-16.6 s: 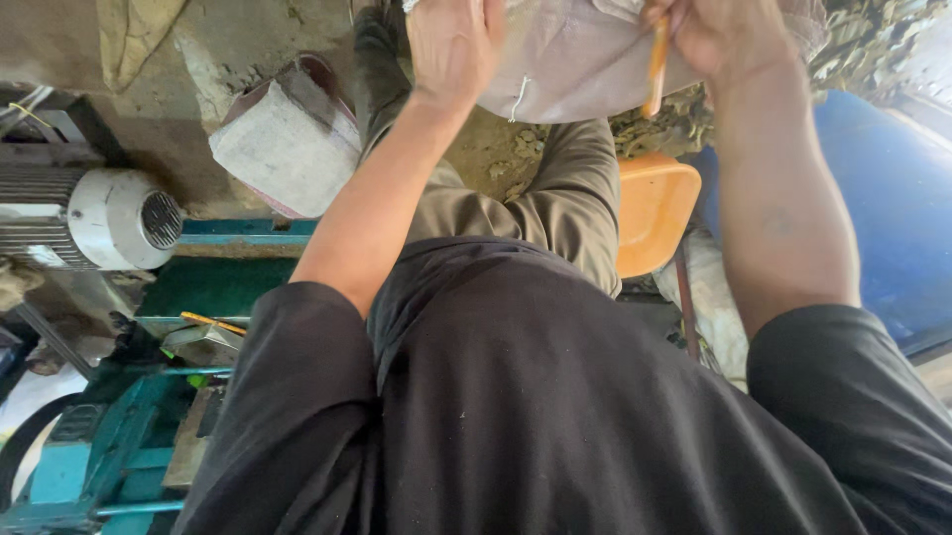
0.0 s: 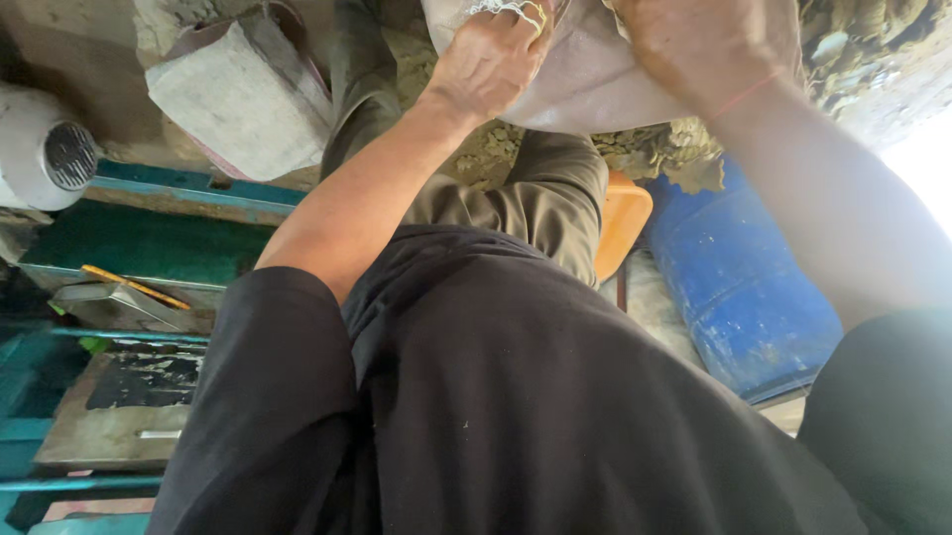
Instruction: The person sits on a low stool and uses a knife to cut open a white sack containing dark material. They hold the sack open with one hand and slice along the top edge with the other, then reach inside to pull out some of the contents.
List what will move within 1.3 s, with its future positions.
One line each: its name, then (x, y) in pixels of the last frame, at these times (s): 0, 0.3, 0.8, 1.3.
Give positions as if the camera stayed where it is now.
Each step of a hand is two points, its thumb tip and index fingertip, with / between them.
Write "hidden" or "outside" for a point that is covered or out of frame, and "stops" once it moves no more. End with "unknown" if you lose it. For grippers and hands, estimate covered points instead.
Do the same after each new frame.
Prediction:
orange-handled knife: hidden (624, 2) (585, 5) hidden
left hand: (527, 49)/(543, 5) (536, 55)/(538, 34) (534, 76)/(534, 61) (528, 83)/(525, 59)
right hand: (628, 9)/(626, 3) (635, 13)/(646, 3) (616, 39)/(621, 21) (651, 41)/(655, 38)

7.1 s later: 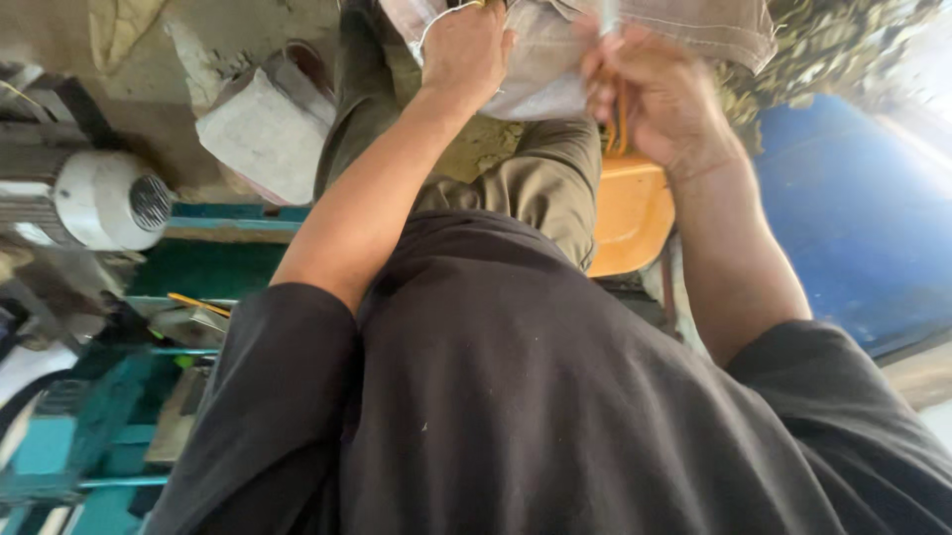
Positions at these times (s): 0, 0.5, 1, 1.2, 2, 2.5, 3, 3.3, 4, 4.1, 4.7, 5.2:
large white woven sack: (553, 48) (553, 39) (562, 38) (559, 39) (566, 40) outside (540, 27) (548, 21) (546, 26) (540, 33) (548, 15) (525, 30)
orange-handled knife: (616, 82) (581, 45) (548, 12) outside (554, 3) (535, 29) outside outside outside outside outside outside
left hand: (514, 37)/(492, 26) (495, 62)/(494, 66) (516, 30)/(513, 33) (511, 37)/(509, 40) (514, 67)/(511, 66) (518, 72)/(512, 75) (507, 69)/(501, 66) (510, 72)/(505, 64) (509, 66)/(506, 61) (510, 66)/(507, 58) (507, 72)/(500, 66) (499, 75)/(496, 70)

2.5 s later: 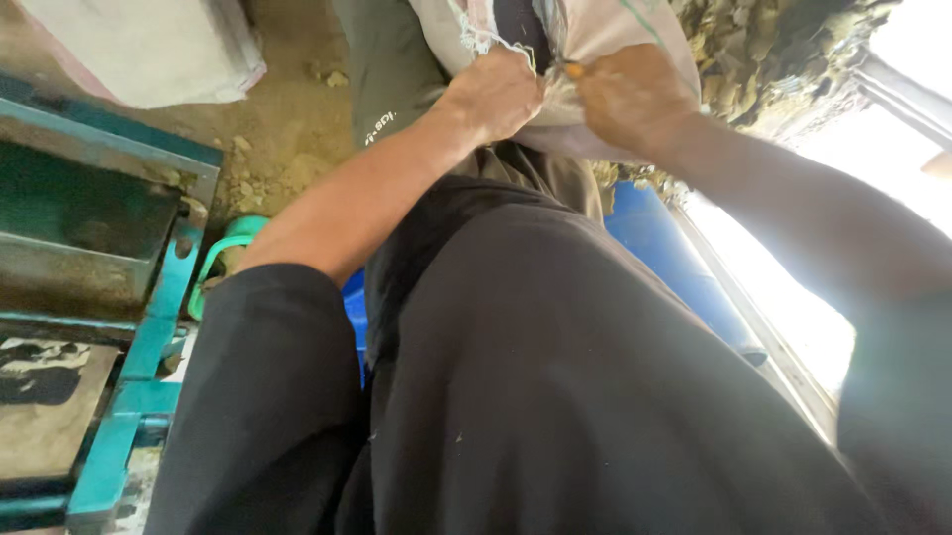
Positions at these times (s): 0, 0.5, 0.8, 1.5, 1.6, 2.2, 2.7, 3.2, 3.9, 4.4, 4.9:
large white woven sack: (573, 42) (562, 69) (570, 69) (568, 72) (560, 74) (579, 64) (561, 65) (599, 45) (599, 38) (589, 41) (598, 18)
orange-handled knife: (573, 70) (571, 41) (596, 39) (593, 41) (567, 41) (613, 41) (572, 38) (642, 115) outside outside (614, 12)
left hand: (523, 95)/(512, 95) (518, 88)/(508, 83) (518, 92)/(513, 83) (520, 87)/(515, 81) (521, 87)/(517, 79) (521, 91)/(512, 82) (520, 90)/(512, 84) (522, 95)/(520, 82) (551, 34)/(549, 29) (553, 47)/(553, 45) (552, 50)/(554, 48)
right hand: (587, 74)/(605, 82) (596, 53)/(618, 47) (615, 54)/(646, 55) (614, 59)/(629, 55) (614, 58)/(621, 55) (631, 58)/(651, 69) (610, 52)/(627, 61) (642, 115)/(633, 93) (644, 13)/(661, 10) (633, 16)/(641, 1) (633, 25)/(636, 17)

